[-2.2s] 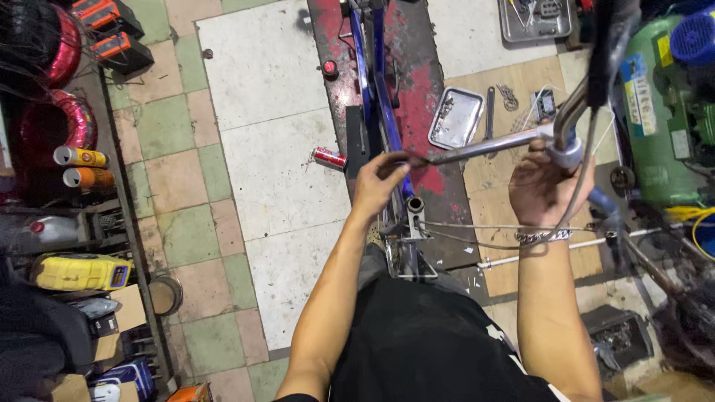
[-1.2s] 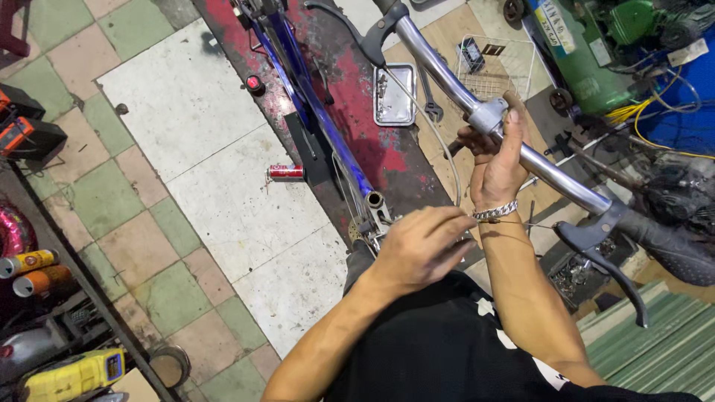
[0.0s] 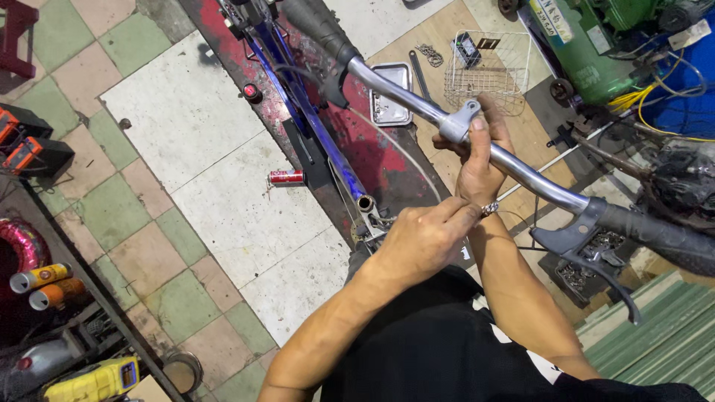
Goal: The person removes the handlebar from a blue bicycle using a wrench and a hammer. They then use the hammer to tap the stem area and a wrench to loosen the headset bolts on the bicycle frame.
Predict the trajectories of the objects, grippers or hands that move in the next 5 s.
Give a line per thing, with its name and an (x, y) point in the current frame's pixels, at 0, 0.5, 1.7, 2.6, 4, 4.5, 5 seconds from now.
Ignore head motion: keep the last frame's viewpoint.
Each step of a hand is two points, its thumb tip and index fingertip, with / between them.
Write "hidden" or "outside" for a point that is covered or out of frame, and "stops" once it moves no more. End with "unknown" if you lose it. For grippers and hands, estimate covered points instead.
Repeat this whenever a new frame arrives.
chrome handlebar with stem and black grips: (456, 127) (456, 123) (443, 133) (421, 157) (347, 272) (360, 282) (376, 315)
left hand: (467, 229)/(477, 210) (489, 233)/(506, 218) (467, 241)/(476, 219) (506, 241)/(539, 222) (330, 282)/(312, 269) (336, 304)/(320, 297) (361, 316)/(348, 312)
right hand: (479, 120)/(481, 98) (472, 119)/(478, 95) (459, 130)/(465, 104) (432, 147)/(433, 123) (407, 235)/(391, 192) (426, 226)/(408, 220) (491, 188)/(466, 194)

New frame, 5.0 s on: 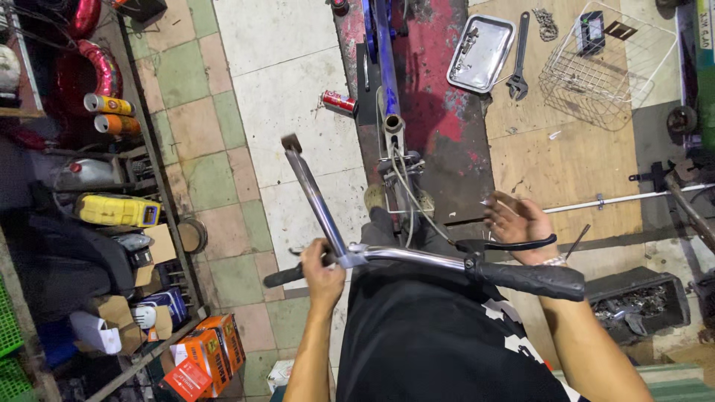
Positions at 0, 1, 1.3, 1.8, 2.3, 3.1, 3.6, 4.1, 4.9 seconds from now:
chrome handlebar with stem and black grips: (355, 256) (327, 237) (358, 244) (380, 218) (378, 217) (368, 198) stops
left hand: (342, 254)/(333, 244) (344, 240)/(341, 225) (355, 253)/(361, 242) (376, 221)/(383, 214) (375, 217)/(380, 206) (351, 232)/(348, 227) (341, 147)/(332, 137) (489, 163)/(482, 162) (511, 115)/(504, 116)
right hand: (520, 199)/(493, 196) (444, 251)/(418, 244) (463, 232)/(441, 232) (463, 210)/(446, 210) (444, 242)/(427, 246) (446, 269)/(446, 263) (502, 247)/(498, 243) (500, 213)/(494, 212) (510, 108)/(516, 108)

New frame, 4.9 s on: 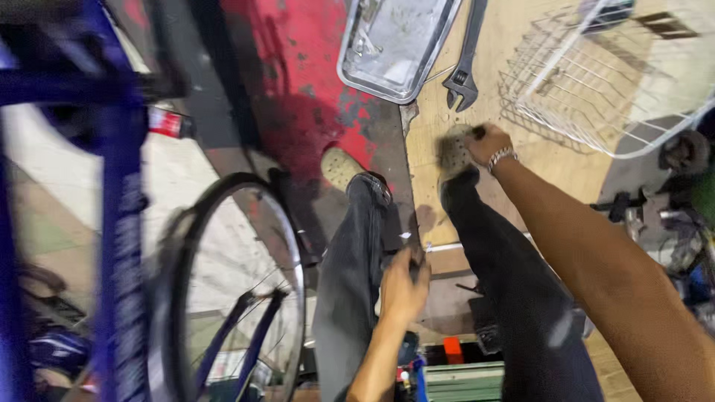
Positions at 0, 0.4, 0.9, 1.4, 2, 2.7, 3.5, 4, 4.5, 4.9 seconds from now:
large adjustable wrench: (469, 50) (469, 55) (432, 232) outside outside outside outside outside outside outside
left hand: (429, 267)/(421, 254) (448, 270)/(443, 255) (441, 320)/(407, 287) outside outside outside outside outside outside outside
right hand: (465, 137)/(475, 132) (442, 97)/(462, 85) (429, 246)/(423, 239) outside outside outside outside outside outside outside

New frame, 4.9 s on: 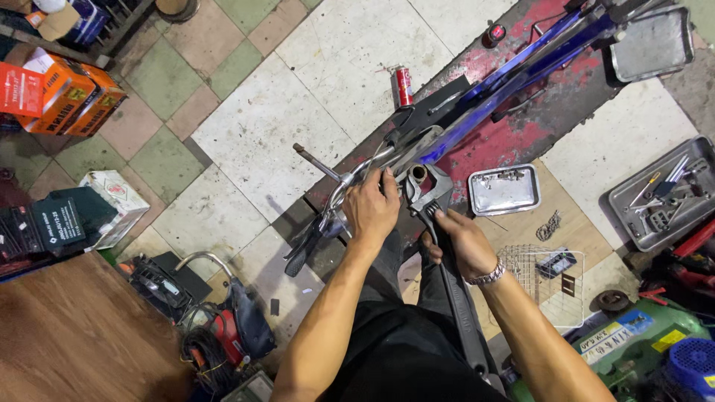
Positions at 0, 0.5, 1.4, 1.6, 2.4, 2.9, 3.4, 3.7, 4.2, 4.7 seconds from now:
chrome handlebar with stem and black grips: (343, 182) (343, 182) (343, 182) (343, 182) (347, 192) (342, 183) (350, 167) (369, 154) (365, 166) (367, 165)
large adjustable wrench: (451, 268) (454, 268) (469, 257) (477, 248) (477, 249) (482, 244) (493, 249) (486, 259) (439, 284) (452, 287)
metal headset locknut: (418, 173) (418, 173) (418, 173) (418, 173) (418, 173) (418, 173) (418, 173) (418, 173) (418, 173) (423, 194)
left hand: (389, 169)/(385, 178) (388, 169)/(384, 181) (391, 172)/(385, 180) (391, 170)/(387, 182) (383, 178)/(380, 185) (386, 167)/(379, 174) (401, 146)/(392, 152) (405, 148)/(396, 154) (412, 153)/(401, 170) (393, 199)/(395, 188)
right hand: (438, 210)/(431, 224) (434, 201)/(432, 224) (446, 200)/(443, 226) (443, 197)/(448, 222) (446, 204)/(443, 220) (448, 210)/(449, 217) (452, 213)/(452, 222) (453, 218)/(452, 229) (430, 224)/(427, 239) (427, 227)/(424, 241)

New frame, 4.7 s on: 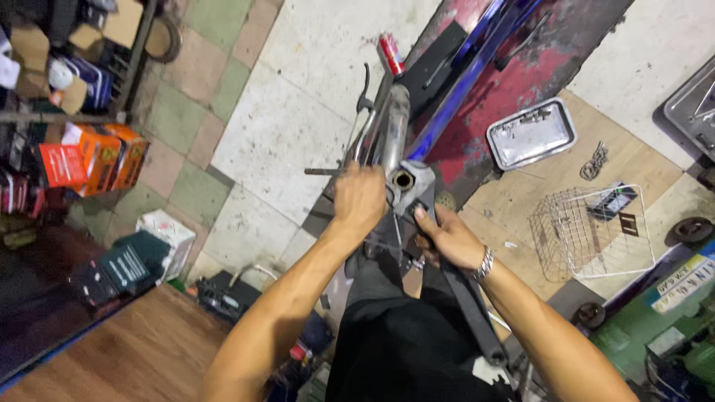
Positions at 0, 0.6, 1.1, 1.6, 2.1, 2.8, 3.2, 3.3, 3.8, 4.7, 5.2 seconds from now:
chrome handlebar with stem and black grips: (351, 162) (365, 162) (370, 160) (352, 160) (333, 157) (339, 151) (356, 188) stops
large adjustable wrench: (456, 266) (462, 266) (503, 267) (407, 289) (361, 274) (439, 264) (523, 168) (513, 197) (459, 282) (441, 270) (426, 283)
metal headset locknut: (403, 180) (409, 193) (405, 188) (386, 188) (377, 189) (386, 182) (394, 176) (395, 181) (383, 178) (384, 172) (384, 171)
left hand: (377, 193)/(375, 182) (379, 204)/(392, 180) (381, 200)/(380, 178) (361, 197)/(364, 175) (340, 210)/(357, 174) (346, 205)/(367, 168) (378, 201)/(381, 158) (387, 199)/(388, 161) (377, 197)/(375, 173) (377, 189)/(374, 164) (377, 134)/(365, 143)
right hand: (414, 213)/(418, 226) (431, 224)/(428, 232) (462, 231)/(467, 248) (394, 235)/(389, 242) (369, 231)/(361, 242) (409, 219)/(412, 237) (439, 177)/(454, 189) (452, 188)/(465, 202) (444, 249)/(442, 265) (424, 229)/(418, 246) (412, 230)/(409, 248)

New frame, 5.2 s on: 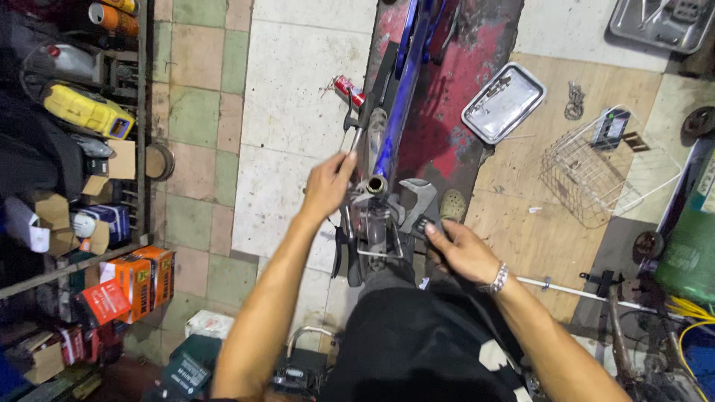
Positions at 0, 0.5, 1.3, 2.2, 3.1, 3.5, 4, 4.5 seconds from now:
chrome handlebar with stem and black grips: (345, 201) (328, 169) (323, 191) (330, 192) (327, 193) (326, 191) (329, 189) (330, 197)
large adjustable wrench: (464, 274) (416, 270) (478, 148) (391, 276) (427, 270) (455, 112) (476, 134) (413, 278)
metal headset locknut: (377, 184) (377, 179) (378, 171) (378, 169) (380, 173) (395, 170) (392, 177) (382, 173)
left hand: (354, 155)/(349, 167) (342, 161)/(351, 179) (351, 153)/(353, 167) (351, 148)/(352, 165) (356, 153)/(355, 170) (352, 149)/(357, 176) (350, 147)/(359, 180) (344, 144)/(353, 172)
right hand: (428, 228)/(433, 246) (399, 226)/(396, 240) (426, 167)/(437, 174) (385, 221)/(382, 230) (396, 226)/(401, 226) (442, 142)/(426, 134) (442, 166)/(446, 144) (388, 220)/(394, 232)

